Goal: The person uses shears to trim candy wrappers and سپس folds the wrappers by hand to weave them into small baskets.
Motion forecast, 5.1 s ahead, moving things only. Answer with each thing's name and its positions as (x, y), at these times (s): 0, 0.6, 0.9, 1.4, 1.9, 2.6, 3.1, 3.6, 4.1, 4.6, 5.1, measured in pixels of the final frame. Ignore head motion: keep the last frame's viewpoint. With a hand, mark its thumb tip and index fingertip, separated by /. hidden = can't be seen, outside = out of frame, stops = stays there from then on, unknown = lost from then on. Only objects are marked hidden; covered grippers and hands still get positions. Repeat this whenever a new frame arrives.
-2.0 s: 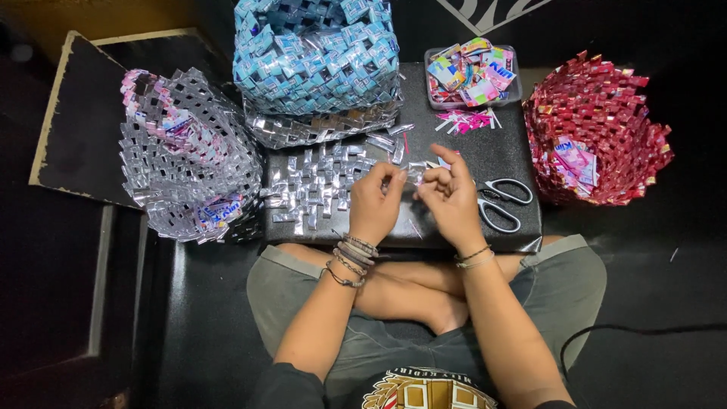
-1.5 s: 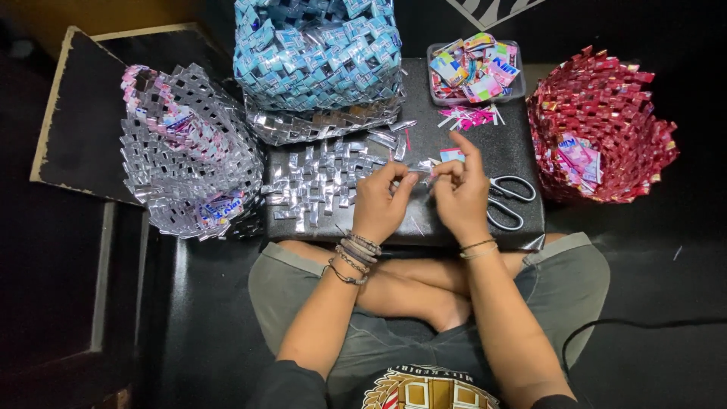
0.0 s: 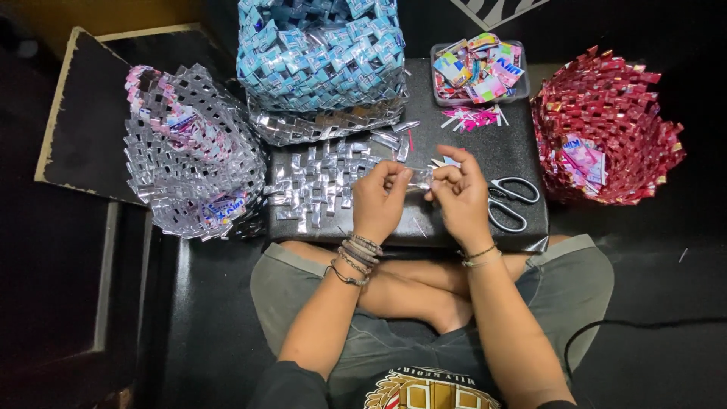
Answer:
silver foil wrapper: (421, 178) (413, 163) (420, 171) (419, 169) (416, 176) (421, 184) (428, 189) (434, 179) (437, 184) (435, 191) (437, 198)
left hand: (408, 172)/(405, 177) (409, 171)/(404, 181) (422, 179)/(412, 189) (409, 170)/(407, 181) (401, 167)/(403, 179) (423, 180)/(418, 183) (422, 178)/(423, 179) (431, 183)/(421, 170) (428, 184)/(429, 178) (421, 181)/(428, 179) (429, 186)/(436, 185)
right hand: (436, 186)/(442, 149) (452, 182)/(458, 142) (434, 177)/(453, 142) (441, 184)/(455, 151) (429, 193)/(431, 154) (428, 193)/(440, 163) (440, 185)/(442, 179) (443, 191)/(446, 178) (438, 192)/(446, 179) (452, 186)/(451, 181) (449, 188)/(445, 180)

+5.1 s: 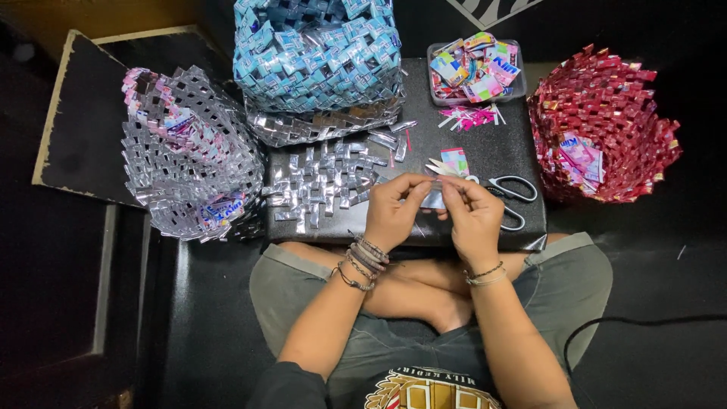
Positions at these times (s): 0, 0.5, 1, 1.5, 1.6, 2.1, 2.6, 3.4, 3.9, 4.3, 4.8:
black and white handled shears: (494, 187) (494, 187) (494, 187) (494, 187) (494, 187) (494, 187) (483, 174) (502, 173) stops
silver foil wrapper: (434, 197) (438, 194) (445, 143) (421, 132) stops
left hand: (426, 184)/(433, 183) (430, 188)/(432, 183) (379, 154)/(389, 154) (418, 176)/(418, 148) (423, 188)/(424, 146) (426, 192)/(424, 158) (427, 197)/(424, 172) (388, 169)/(387, 152) (392, 168)/(388, 154) (390, 166)/(386, 154) (402, 173)/(399, 163)
right hand: (446, 186)/(442, 178) (454, 185)/(450, 172) (463, 135)/(456, 131) (432, 142)/(435, 125) (425, 151)/(425, 133) (458, 173)/(468, 154) (474, 181)/(479, 162) (405, 210)/(414, 184) (411, 219)/(415, 190) (403, 177)/(399, 167) (426, 167)/(417, 164)

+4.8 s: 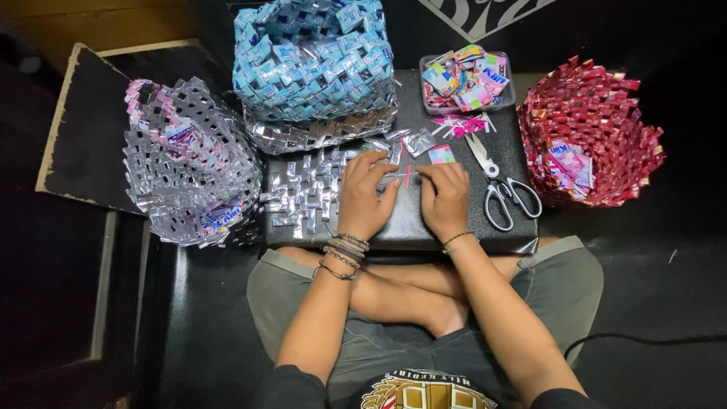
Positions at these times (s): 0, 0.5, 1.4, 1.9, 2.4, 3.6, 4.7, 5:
pink candy wrapper: (442, 157) (442, 157) (442, 168) (446, 170) (449, 181) (407, 185) (390, 179) (397, 182)
left hand: (401, 180)/(397, 170) (420, 206)/(419, 200) (413, 196)/(410, 175) (414, 195)/(413, 175) (422, 188)/(420, 170) (399, 180)/(404, 177) (402, 177)/(402, 195) (413, 189)/(413, 202)
right hand: (424, 174)/(415, 171) (448, 167)/(441, 162) (434, 184)/(456, 162) (436, 187)/(459, 155) (443, 175)/(444, 191) (409, 204)/(403, 208) (493, 209)/(496, 192) (501, 217)/(511, 189)

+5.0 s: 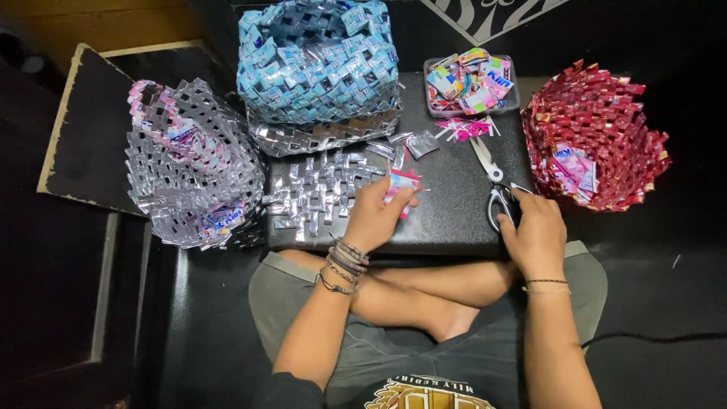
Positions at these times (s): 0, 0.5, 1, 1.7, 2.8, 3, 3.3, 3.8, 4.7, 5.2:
black and white handled shears: (499, 184) (491, 202) (469, 241) (466, 241) (476, 221) (483, 206) stops
pink candy wrapper: (403, 187) (406, 196) (414, 207) (420, 210) (418, 204) (417, 200) (416, 199) (433, 207) (435, 200) (419, 202)
left hand: (416, 193)/(415, 205) (419, 200)/(414, 215) (425, 211)/(413, 232) (431, 218)/(415, 238) (429, 210)/(419, 230) (427, 204)/(422, 223) (427, 202)/(426, 221) (428, 208)/(435, 220) (439, 220)/(451, 191) (425, 195)/(424, 210)
right hand: (503, 221)/(513, 194) (503, 237)/(507, 205) (469, 273)/(466, 232) (466, 273)/(463, 236) (470, 245)/(481, 216) (489, 236)/(503, 207) (487, 238)/(496, 209) (467, 211)/(451, 201) (437, 223)/(430, 225) (451, 214)/(445, 201)

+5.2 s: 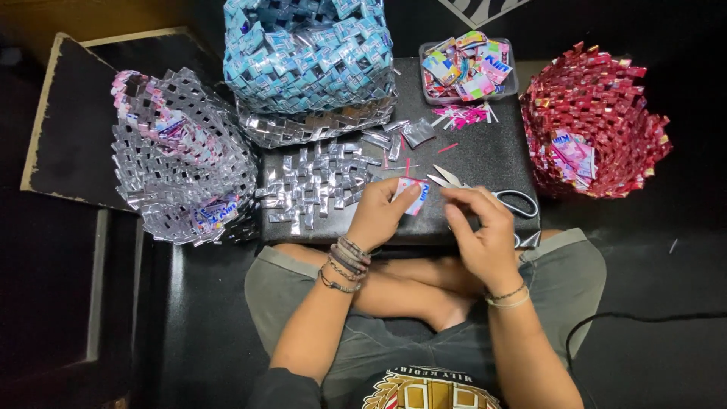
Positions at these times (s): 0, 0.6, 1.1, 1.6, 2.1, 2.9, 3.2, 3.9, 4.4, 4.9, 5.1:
black and white handled shears: (475, 195) (475, 195) (478, 207) (465, 206) (455, 228) (456, 228) (457, 229) (457, 230) (453, 231) (465, 206) (465, 206)
pink candy wrapper: (412, 195) (414, 199) (410, 192) (401, 187) (401, 199) (409, 208) (410, 209) (412, 210) (417, 214) (405, 201) (405, 190)
left hand: (419, 188)/(418, 203) (424, 202)/(425, 208) (419, 200)/(418, 204) (411, 195)/(409, 200) (404, 206)/(404, 214) (408, 214)/(411, 217) (408, 214)/(411, 218) (413, 216)/(412, 223) (417, 220)/(415, 227) (414, 204)/(410, 215) (412, 199)/(417, 196)
right hand: (445, 207)/(440, 194) (465, 202)/(459, 184) (491, 234)/(492, 194) (479, 241)/(479, 202) (461, 266)/(456, 220) (461, 269)/(457, 223) (461, 270)/(458, 224) (464, 260)/(459, 224) (458, 260)/(453, 226) (478, 233)/(483, 202) (478, 229)/(478, 203)

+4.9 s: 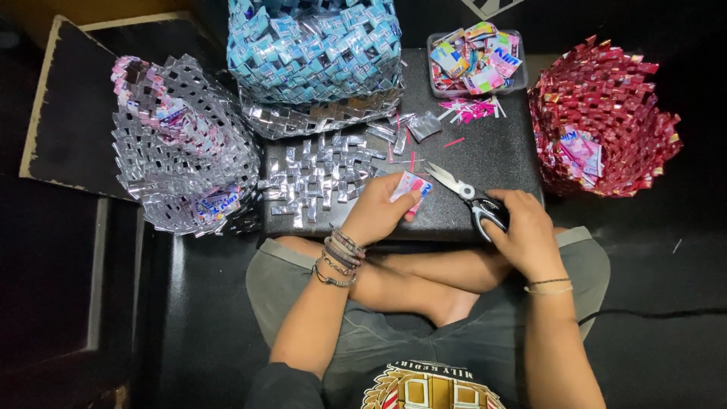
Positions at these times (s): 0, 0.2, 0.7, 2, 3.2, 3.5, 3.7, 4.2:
black and white handled shears: (474, 198) (475, 198) (511, 200) stops
pink candy wrapper: (411, 192) (411, 181) (438, 185) (428, 178) (437, 175) (423, 185) (425, 178) (420, 183)
left hand: (420, 196)/(416, 206) (418, 190)/(423, 187) (437, 187)/(444, 193) (437, 190)/(439, 190) (425, 179)/(429, 153) (426, 174)/(417, 160) (416, 170)/(411, 170) (410, 173)/(410, 177)
right hand: (484, 226)/(489, 195) (484, 222)/(484, 196) (459, 191)/(451, 176) (434, 198)/(432, 203) (455, 172)/(446, 171) (427, 200)/(434, 200) (418, 208)/(435, 185) (408, 202)/(434, 158)

